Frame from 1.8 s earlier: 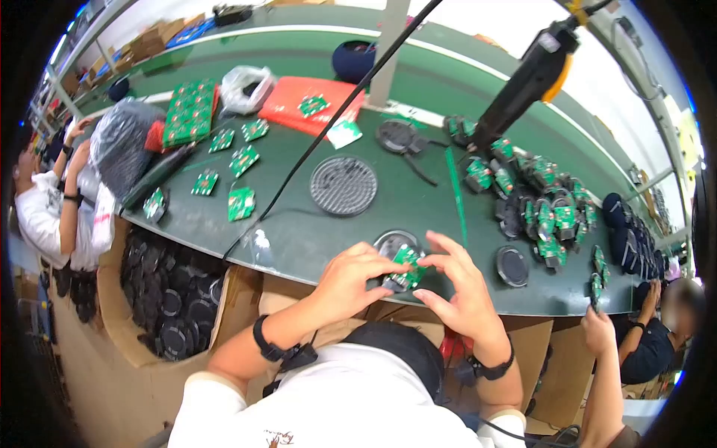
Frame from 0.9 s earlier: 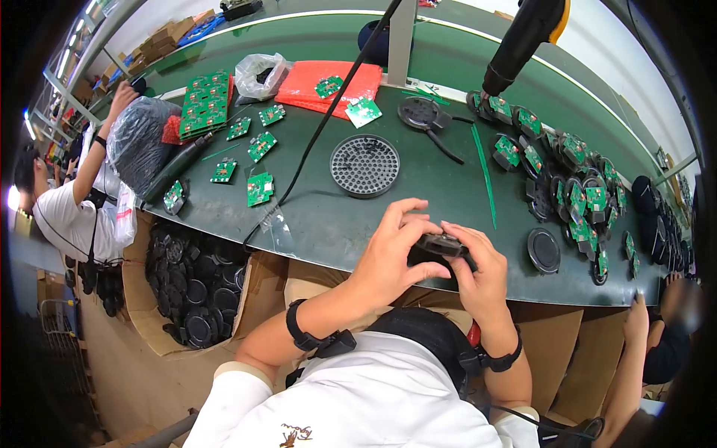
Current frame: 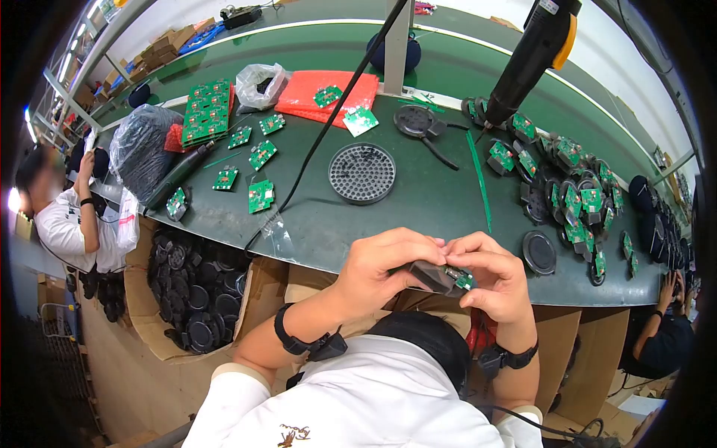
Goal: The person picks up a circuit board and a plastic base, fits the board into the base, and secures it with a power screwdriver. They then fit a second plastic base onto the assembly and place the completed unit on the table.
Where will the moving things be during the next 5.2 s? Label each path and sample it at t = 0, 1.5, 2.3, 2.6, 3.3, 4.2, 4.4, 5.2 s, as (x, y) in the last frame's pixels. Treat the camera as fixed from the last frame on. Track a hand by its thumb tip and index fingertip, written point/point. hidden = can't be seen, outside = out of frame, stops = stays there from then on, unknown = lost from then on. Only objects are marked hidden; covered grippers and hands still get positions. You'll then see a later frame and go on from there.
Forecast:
green circuit board: (459, 278) (441, 252) hidden hidden hidden hidden (431, 234) (422, 245)
round black plastic base: (437, 277) (436, 265) (440, 253) (437, 252) (440, 250) (435, 254) (433, 255) (422, 242)
left hand: (428, 277)/(439, 258) (420, 264)/(429, 244) (418, 255)/(438, 225) (415, 250)/(434, 222) (409, 245)/(431, 220) (420, 257)/(428, 233) (415, 258)/(427, 238) (405, 277)/(415, 252)
right hand: (453, 299)/(448, 262) (451, 287)/(441, 254) (442, 269)/(441, 238) (439, 267)/(439, 234) (436, 259)/(438, 237) (435, 261)/(435, 237) (434, 269)/(433, 237) (417, 287)/(422, 250)

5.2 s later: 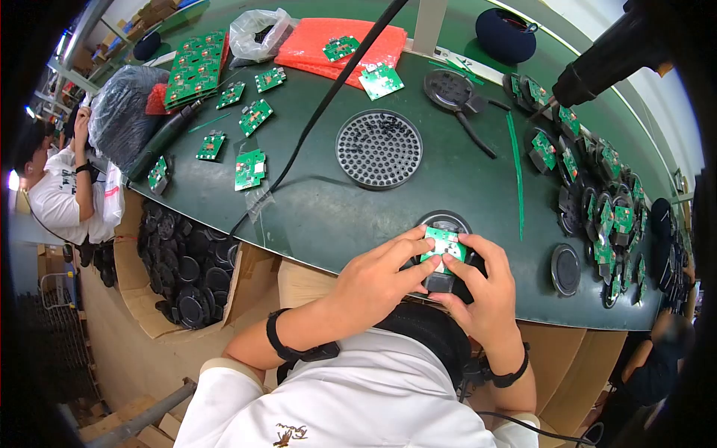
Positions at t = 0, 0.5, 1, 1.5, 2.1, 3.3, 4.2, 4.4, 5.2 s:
black and orange power screwdriver: (611, 58) (611, 58) (611, 58) (636, 88) (600, 131) (589, 166) (591, 193) (576, 189) (553, 192)
left hand: (419, 286)/(436, 260) (419, 293)/(439, 259) (389, 156)/(386, 152) (394, 127)/(388, 124) (428, 225)/(429, 217) (428, 228)/(442, 210) (429, 274)/(431, 230) (441, 301)/(443, 245) (434, 302)/(443, 253)
right hand: (432, 298)/(445, 259) (432, 298)/(447, 256) (572, 185)/(592, 146) unknown

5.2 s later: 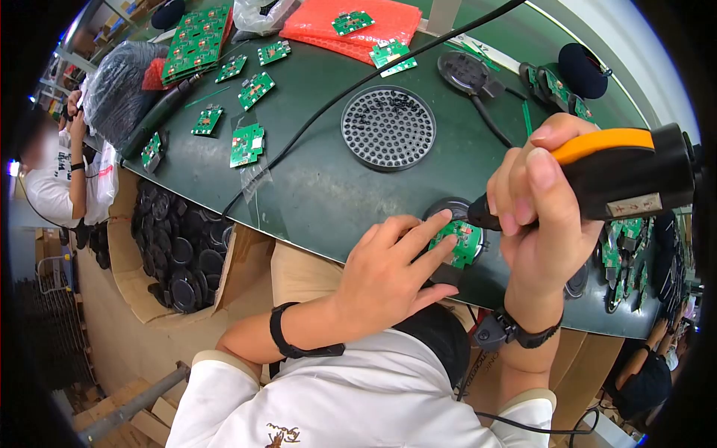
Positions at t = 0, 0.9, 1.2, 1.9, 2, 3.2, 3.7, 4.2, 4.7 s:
green circuit board: (457, 242) (456, 238) (456, 238) (449, 240) (450, 241) (482, 231) (546, 279) hidden hidden
round black plastic base: (454, 235) (451, 229) (451, 230) (441, 236) (440, 236) (481, 254) (561, 332) (652, 315) (642, 312)
black and orange power screwdriver: (592, 179) (573, 182) (570, 181) (549, 221) (545, 223) hidden hidden hidden hidden
left hand: (441, 292)/(454, 239) (437, 289)/(453, 235) (437, 289)/(453, 233) (441, 287)/(448, 235) (442, 287)/(447, 235) (446, 238)/(459, 211) (497, 280)/(517, 254) (418, 257)/(445, 241) (240, 151)/(236, 121)
right hand: (535, 133)/(533, 116) (523, 140)/(525, 115) (516, 143)/(523, 118) (499, 163)/(521, 150) (498, 162)/(518, 152) (596, 123)/(610, 93) (520, 276)/(532, 255) (637, 322)/(637, 329) (638, 326)/(637, 326)

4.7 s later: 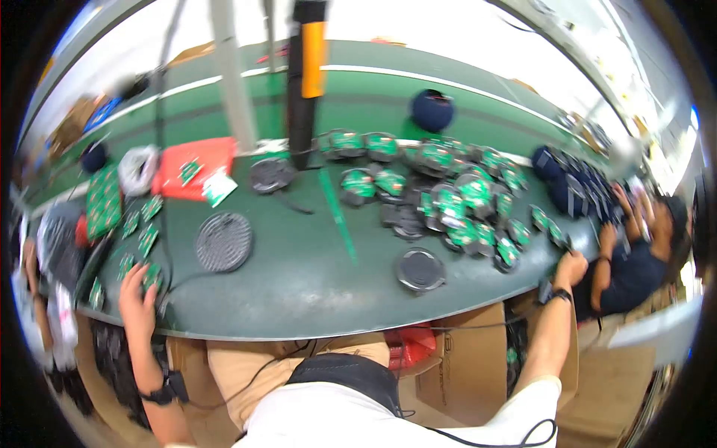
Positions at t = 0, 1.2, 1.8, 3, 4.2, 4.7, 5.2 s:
green circuit board: (152, 278) (275, 304) (253, 301) (252, 294) (239, 301) (218, 296) (253, 301)
round black base with circuit board: (420, 270) (365, 292) (316, 270) (442, 251) (440, 265) stops
round black plastic base: (271, 175) (271, 175) (271, 175) (271, 175) (260, 179) (280, 288) (275, 312)
left hand: (151, 287)/(143, 266) (282, 326)/(280, 279) (265, 323)/(253, 275) (263, 298)/(249, 268) (242, 318)/(235, 281) (225, 318)/(207, 275) (253, 322)/(242, 272)
right hand: (572, 254)/(572, 255) (366, 284)/(371, 273) (322, 270)/(332, 256) (456, 240)/(463, 236) (262, 181)/(259, 156) (289, 316)/(280, 289) (294, 325)/(292, 294)

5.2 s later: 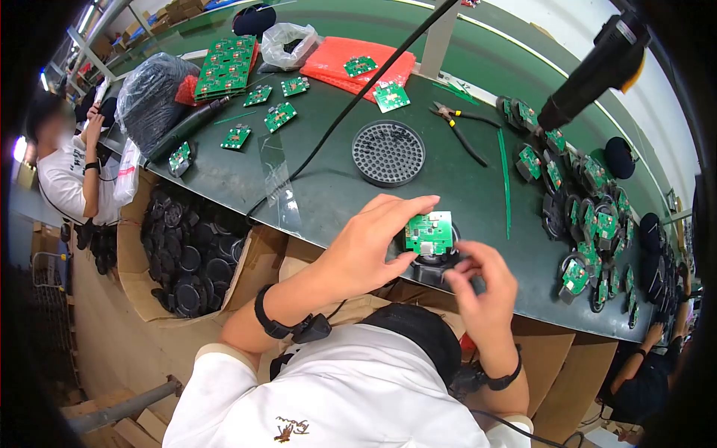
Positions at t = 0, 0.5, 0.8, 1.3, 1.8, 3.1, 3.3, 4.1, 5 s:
green circuit board: (428, 233) (446, 234) (451, 235) (434, 245) (434, 246) hidden hidden hidden hidden
round black plastic base: (436, 253) (429, 261) (429, 261) (430, 248) (431, 243) (453, 261) (452, 264) (446, 269) (446, 270)
left hand: (407, 255)/(436, 197) (426, 237)/(431, 217) (424, 284)/(435, 222) (414, 289)/(432, 243) (407, 276)/(422, 258) (430, 255)/(449, 232) (424, 252)/(449, 234) (413, 253)/(445, 240) (411, 255)/(445, 245)
right hand: (444, 274)/(460, 242) (464, 233)/(467, 208) (457, 243)/(461, 212) (448, 251)/(443, 232) (451, 266)/(443, 246) (449, 273)/(449, 242) (449, 275)/(450, 244) (460, 275)/(450, 253) (448, 290)/(447, 256)

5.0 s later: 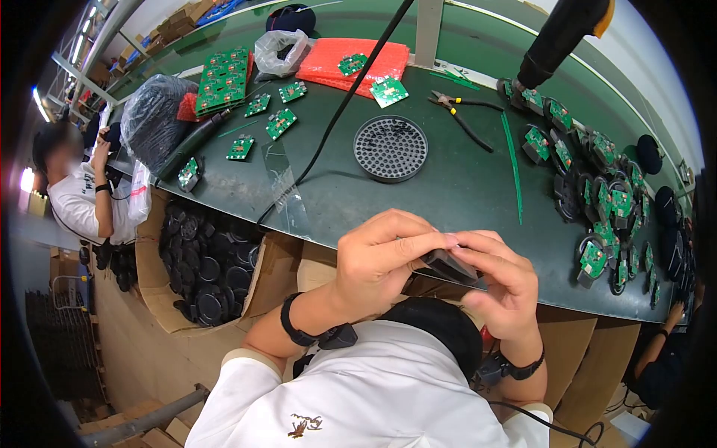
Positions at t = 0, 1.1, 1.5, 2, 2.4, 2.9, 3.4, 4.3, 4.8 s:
green circuit board: hidden hidden (444, 227) (440, 241) (437, 241) (437, 241) hidden hidden hidden
round black plastic base: (450, 265) (453, 263) (444, 235) (440, 238) (438, 237) (439, 238) (447, 231) (450, 260) (447, 270)
left hand: (417, 250)/(449, 239) (420, 246)/(444, 235) (417, 234)/(436, 221) (431, 286)/(433, 242) (429, 285)/(433, 243) (429, 286)/(435, 243) (439, 241)/(440, 222) (447, 269)/(446, 239) (451, 289)/(446, 251)
right hand: (456, 285)/(452, 250) (455, 279)/(456, 243) (463, 247)/(451, 225) (456, 259)/(442, 234) (448, 249)/(442, 230) (448, 253)/(443, 230) (460, 243)/(457, 218) (453, 267)/(460, 242) (448, 276)/(452, 249)

